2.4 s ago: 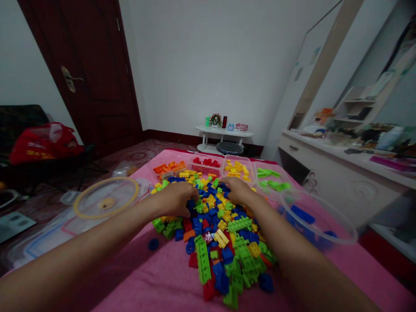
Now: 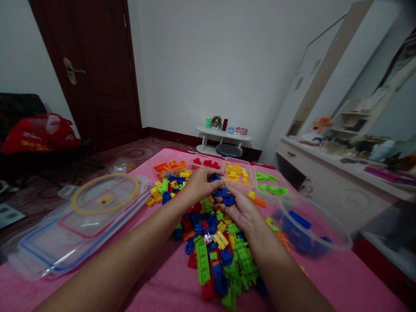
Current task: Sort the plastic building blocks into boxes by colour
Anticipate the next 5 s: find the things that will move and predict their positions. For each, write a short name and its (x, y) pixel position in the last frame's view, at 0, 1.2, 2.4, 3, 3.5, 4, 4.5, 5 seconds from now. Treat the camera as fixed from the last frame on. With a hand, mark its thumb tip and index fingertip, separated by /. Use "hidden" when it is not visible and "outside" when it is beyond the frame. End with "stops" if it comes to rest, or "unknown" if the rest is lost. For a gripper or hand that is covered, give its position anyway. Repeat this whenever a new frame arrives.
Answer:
bunch of blue blocks: (226, 197) (318, 180) (300, 218) (300, 218) hidden hidden hidden hidden
bunch of yellow blocks: hidden hidden hidden (225, 212) (223, 199) (210, 189) (181, 210) (234, 175)
left hand: (223, 183)/(225, 175) (227, 196)/(228, 190) (215, 206)/(221, 201) (217, 192)/(220, 191) (217, 190)/(215, 184) (212, 165)/(212, 164) (199, 151)/(201, 151) (205, 164)/(208, 167)
right hand: (222, 184)/(221, 184) (325, 168)/(320, 169) (241, 210)/(237, 203) (226, 221)/(223, 209) (223, 203)/(221, 198) (209, 197)/(209, 197) (187, 213)/(183, 207) (238, 175)/(239, 175)

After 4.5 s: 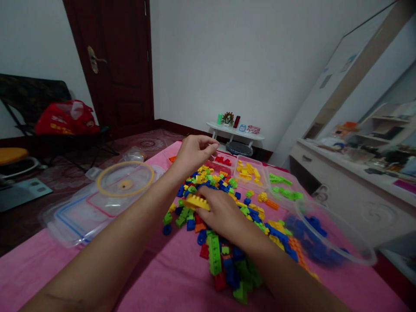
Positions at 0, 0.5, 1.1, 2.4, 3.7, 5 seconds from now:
bunch of yellow blocks: (198, 203) (249, 173) (249, 172) hidden hidden hidden
bunch of blue blocks: hidden hidden hidden hidden (218, 176) (338, 188)
left hand: (219, 146)/(221, 146) (222, 160)/(225, 163) (292, 303)/(301, 264) (198, 172)/(201, 169) (227, 185)/(226, 179) (238, 182)/(240, 176)
right hand: (203, 206)/(198, 199) (254, 174)/(255, 174) (270, 212)/(267, 199) (233, 196)/(230, 200) (232, 203)/(232, 192) (336, 178)/(333, 177)

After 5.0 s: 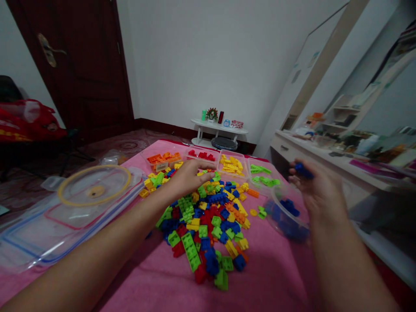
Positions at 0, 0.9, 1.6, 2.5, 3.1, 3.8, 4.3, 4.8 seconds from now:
long blue block: hidden (223, 184) (227, 189) (232, 191) hidden hidden hidden hidden
bunch of small blue blocks: hidden (170, 175) (176, 168) (231, 194) hidden hidden hidden hidden
bunch of green blocks: hidden (185, 207) (185, 207) (185, 207) (185, 207) (185, 207) (179, 210) (212, 180)
long wide green block: (191, 251) (191, 251) (191, 251) (191, 251) (191, 251) (191, 251) (191, 255) (181, 261)
small red block: hidden hidden hidden hidden hidden (178, 249) (177, 251) (151, 259)
left hand: (215, 175)/(218, 169) (167, 185)/(173, 182) (177, 172)/(178, 172) (241, 205)/(244, 175) (210, 182)/(213, 177) (189, 193)/(194, 181) (189, 171)/(193, 165) (211, 167)/(211, 171)
right hand: (301, 162)/(298, 162) (228, 187)/(224, 180) (228, 180)/(222, 182) (233, 177)/(231, 175) (289, 194)/(294, 185) (209, 204)/(201, 194) (175, 224)/(172, 202) (210, 187)/(217, 183)

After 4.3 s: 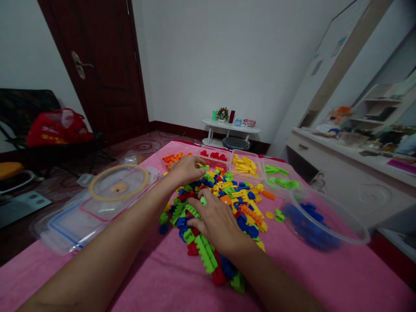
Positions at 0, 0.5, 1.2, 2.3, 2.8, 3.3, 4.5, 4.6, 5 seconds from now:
bunch of green blocks: (194, 209) (226, 180) (238, 185) (245, 179) (256, 176) (279, 174) (279, 174) hidden hidden
long wide green block: (206, 254) (197, 259) stops
small red block: (192, 249) (168, 254) stops
left hand: (202, 171)/(206, 165) (225, 167)/(225, 171) (225, 174)/(228, 166) (236, 187)/(238, 186) (225, 192)/(227, 185) (224, 190)/(227, 190) (224, 189)/(220, 197) stops
right hand: (190, 222)/(187, 201) (225, 187)/(231, 183) (247, 180)/(246, 180) (248, 177)/(250, 183) (259, 175)/(265, 177) unknown

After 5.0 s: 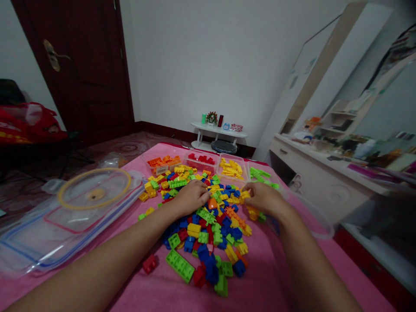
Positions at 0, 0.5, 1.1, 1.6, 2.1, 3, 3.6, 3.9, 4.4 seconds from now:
small yellow block: (245, 195) (235, 159) hidden hidden hidden hidden hidden hidden hidden
bunch of orange blocks: (234, 216) (234, 216) (233, 205) (230, 183) (229, 189) (209, 188) (166, 146) (158, 159) (158, 159)
left hand: (210, 193)/(206, 200) (211, 192)/(207, 199) (210, 197)/(210, 199) (208, 207)/(214, 204) (209, 210)/(217, 207) (210, 174)/(223, 185) (171, 138)/(170, 140) (196, 152)/(197, 153) (178, 191)/(180, 183)
right hand: (246, 199)/(243, 192) (232, 166)/(237, 157) (241, 220)/(236, 210) (226, 187)/(229, 185) (227, 195)/(231, 194) (218, 180)/(219, 169) (226, 173)/(226, 170) (199, 207)/(192, 193) (217, 205)/(215, 198)

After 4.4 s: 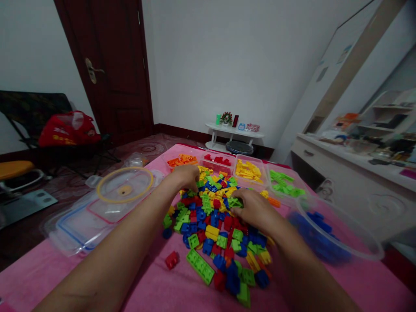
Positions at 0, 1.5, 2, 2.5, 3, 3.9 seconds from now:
bunch of green blocks: (235, 203) (252, 196) (245, 206) (249, 197) (249, 197) (283, 181)
long narrow green block: hidden (227, 162) (234, 166) (240, 175) (241, 178) hidden
left hand: (196, 192)/(198, 184) (231, 173)/(228, 172) (238, 178)/(236, 174) (240, 184)/(241, 178) (237, 190)/(235, 186) (231, 186)/(231, 182)
right hand: (236, 208)/(234, 201) (248, 178)/(242, 180) (238, 185)/(235, 178) (246, 182)/(247, 182) (247, 179)/(249, 182) (282, 161)/(285, 163)

